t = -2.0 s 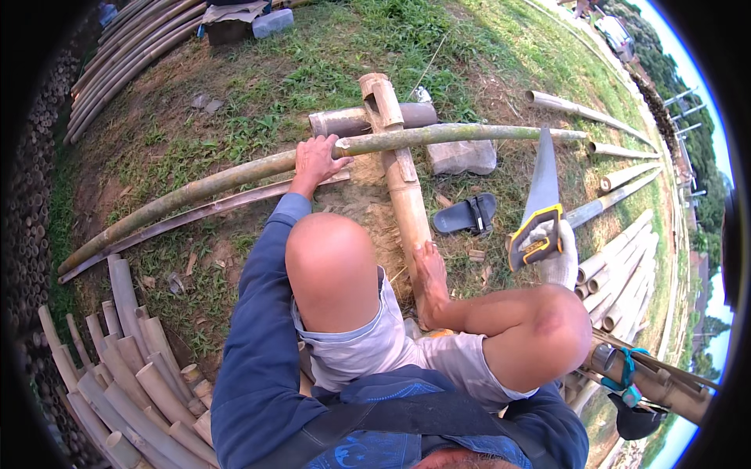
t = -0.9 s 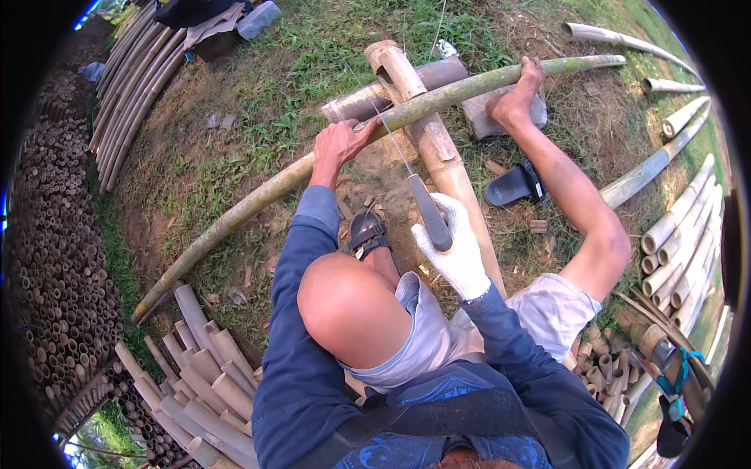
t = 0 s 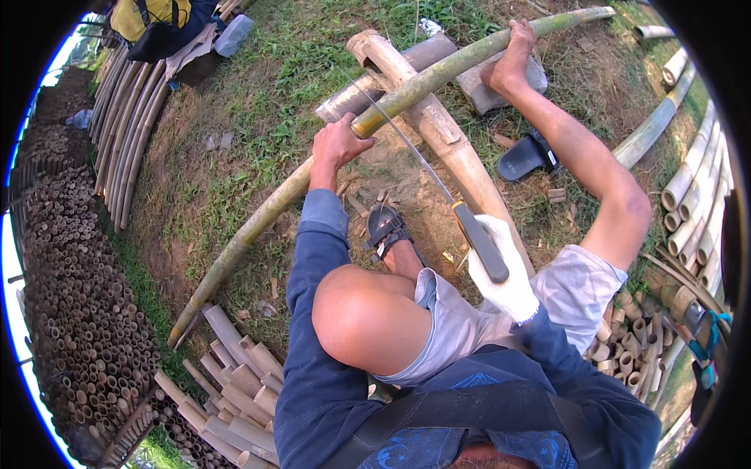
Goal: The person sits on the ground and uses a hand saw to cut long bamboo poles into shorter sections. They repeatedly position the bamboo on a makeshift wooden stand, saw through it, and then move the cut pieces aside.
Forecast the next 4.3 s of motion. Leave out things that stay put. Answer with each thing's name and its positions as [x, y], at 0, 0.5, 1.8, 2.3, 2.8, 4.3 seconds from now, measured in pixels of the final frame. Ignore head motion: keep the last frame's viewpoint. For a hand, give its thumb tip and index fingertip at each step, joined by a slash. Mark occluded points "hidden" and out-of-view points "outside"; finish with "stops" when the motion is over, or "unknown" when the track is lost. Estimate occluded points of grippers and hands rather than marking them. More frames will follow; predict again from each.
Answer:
hand saw with yellow and black handle: [452, 199] [468, 230] [394, 91] [397, 116] [424, 156] [461, 213]
long yellow-green bamboo pole: [272, 209] [289, 192] [275, 196] [270, 205] [274, 204] [276, 205]
left hand: [373, 141]/[351, 116] [366, 144]/[351, 122] [385, 131]/[370, 106] [375, 134]/[360, 111] [373, 140]/[359, 119] [372, 133]/[355, 131]
right hand: [466, 256]/[474, 219] [484, 297]/[494, 254] [408, 128]/[410, 99] [423, 158]/[423, 129] [448, 204]/[450, 170] [484, 266]/[484, 228]

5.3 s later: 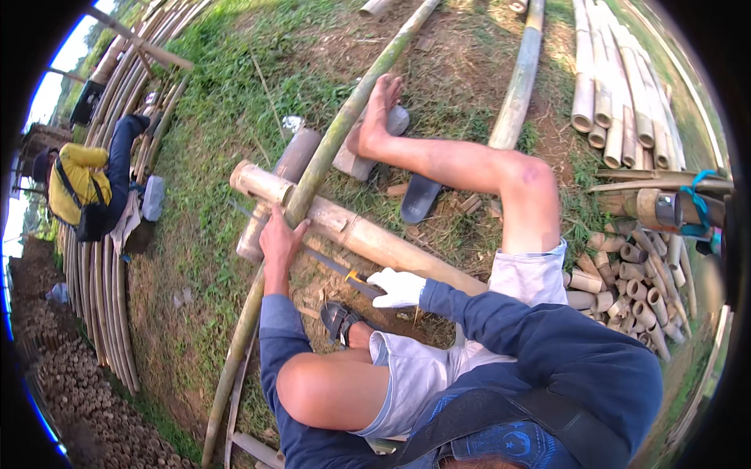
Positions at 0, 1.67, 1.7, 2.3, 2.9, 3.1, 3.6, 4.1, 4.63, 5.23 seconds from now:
hand saw with yellow and black handle: [338, 270] [326, 274] [326, 274] [326, 274] [326, 274] [326, 274] [326, 255] [341, 268] stops
long yellow-green bamboo pole: [249, 319] [416, 296] [416, 296] [416, 296] [416, 296] [204, 329] [138, 363] [148, 362] hidden hidden
green bamboo section: [352, 111] [649, 80] [648, 76] [682, 113] hidden hidden hidden hidden hidden hidden
left hand: [309, 222]/[279, 207] [346, 208]/[340, 171] [326, 211]/[318, 174] [257, 274]/[246, 253] [272, 322]/[248, 310] [268, 315]/[248, 299] [238, 326]/[217, 318] [183, 345]/[144, 338] [226, 367]/[167, 359] unknown
right hand: [374, 305]/[369, 281] [634, 81]/[637, 82] [631, 77]/[636, 79] [546, 70]/[545, 59] [376, 273]/[356, 257] [351, 307]/[341, 284] [355, 307]/[344, 279] [267, 357]/[240, 303] [94, 141]/[146, 78] [187, 436]/[112, 352]

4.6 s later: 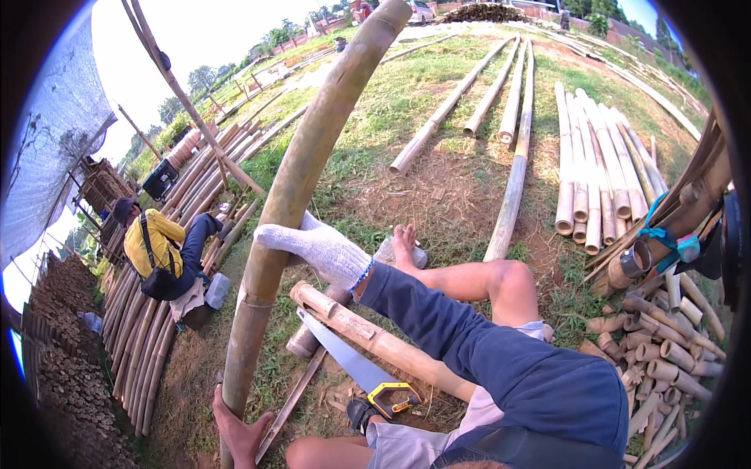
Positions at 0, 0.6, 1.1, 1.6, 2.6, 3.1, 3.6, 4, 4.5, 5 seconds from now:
hand saw with yellow and black handle: [361, 371] [361, 371] [361, 371] [361, 371] [361, 371] [361, 371] [361, 371] [361, 371] [393, 374] [395, 362]
long yellow-green bamboo pole: [261, 281] [70, 379] [171, 394] [261, 382] [254, 409] [254, 409] [254, 409] [299, 366] [300, 368] [281, 390]
pale split bamboo strip: [293, 399] [293, 399] [293, 399] [293, 399] [244, 436] [267, 439] [267, 412] [272, 377] [268, 371] [264, 400]
right hand: [260, 239]/[264, 216] [227, 402]/[194, 344] [267, 342]/[240, 314] [337, 322]/[316, 309] [326, 376]/[301, 363] [352, 365]/[328, 356] [352, 330]/[332, 320] [347, 307]/[329, 297] [422, 417]/[417, 413] [429, 413]/[420, 410]

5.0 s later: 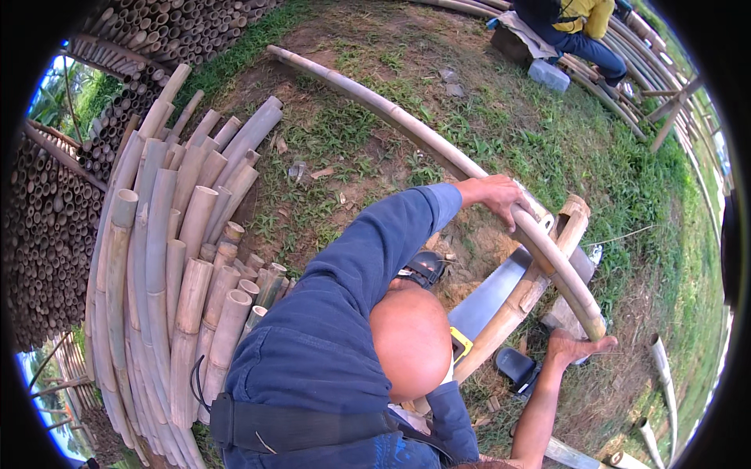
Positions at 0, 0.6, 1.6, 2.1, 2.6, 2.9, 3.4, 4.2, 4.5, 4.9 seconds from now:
hand saw with yellow and black handle: [479, 310] [485, 351] [451, 340] [446, 329] [426, 301] [431, 298] [496, 364] [586, 434] [610, 358] [595, 360]
long yellow-green bamboo pole: [469, 182] [475, 183] [474, 184] [484, 190] [481, 187] [481, 187] [500, 198] [491, 198] stops
pale split bamboo strip: [452, 155] [455, 153] [471, 157] [510, 180] [510, 175] [501, 170] [524, 185] [542, 227] [549, 230] [548, 231]
left hand: [509, 235]/[529, 216] [514, 231]/[533, 212] [512, 234]/[532, 214] [508, 230]/[526, 209] [510, 230]/[527, 209] [509, 230]/[528, 210] [515, 234]/[533, 214] [501, 218]/[517, 197] stops
right hand: [412, 349]/[418, 337] [429, 412]/[440, 385] [427, 384]/[454, 383] [427, 379]/[420, 379] [374, 359]/[385, 353] [395, 356]/[409, 362] [488, 428]/[493, 409] outside [577, 367]/[589, 367] [549, 375]/[568, 377]

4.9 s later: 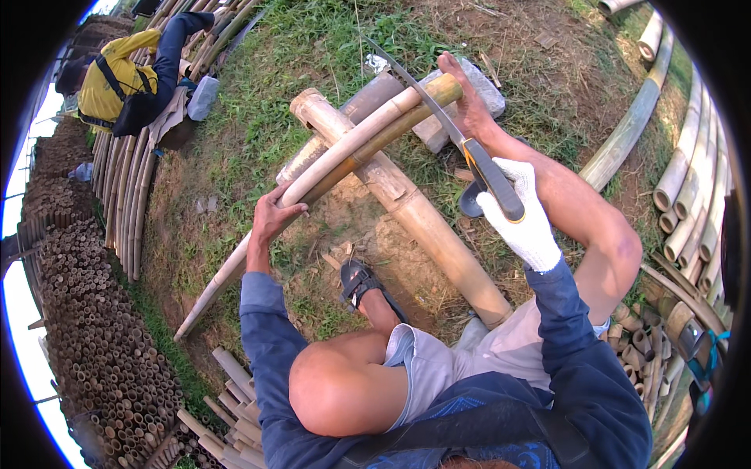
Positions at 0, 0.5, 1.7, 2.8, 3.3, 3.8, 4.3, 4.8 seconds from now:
hand saw with yellow and black handle: [453, 131] [446, 125] [394, 171] [398, 164] [403, 159] [410, 183] [447, 217] [459, 238]
long yellow-green bamboo pole: [287, 211] [286, 209] [272, 244] [264, 269] [276, 243] stops
pale split bamboo strip: [287, 197] [284, 199] [224, 245] stops
left hand: [307, 208]/[293, 182] [307, 204]/[292, 179] [289, 250]/[267, 236] [364, 149]/[330, 141] [367, 138]/[323, 144] [373, 128]/[318, 138] [379, 151]/[323, 137] [375, 153]/[324, 144]
right hand: [475, 191]/[486, 159] [464, 194]/[477, 161] [423, 231]/[426, 187] [422, 218]/[426, 172] [428, 214]/[434, 169] [435, 236]/[438, 194] [469, 269]/[471, 226] [480, 290]/[482, 250]

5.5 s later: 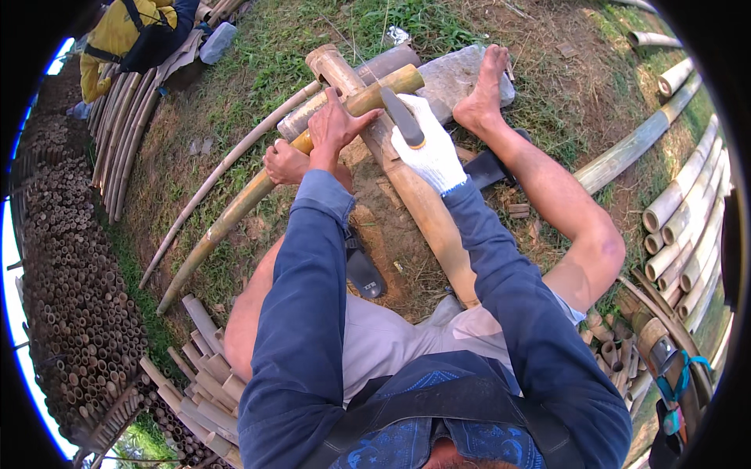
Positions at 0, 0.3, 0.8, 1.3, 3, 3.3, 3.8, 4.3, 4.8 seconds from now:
hand saw with yellow and black handle: [385, 94] [446, 214] [436, 186] [411, 150] [442, 202] [393, 102] [396, 108] [434, 187] [485, 244]
right hand: [402, 141]/[407, 107] [462, 270]/[470, 234] [454, 241]/[459, 204] [428, 204]/[435, 168] [456, 249]/[461, 216] [409, 148]/[414, 120] [414, 153]/[417, 124] [474, 260]/[484, 221] [506, 340]/[525, 307]

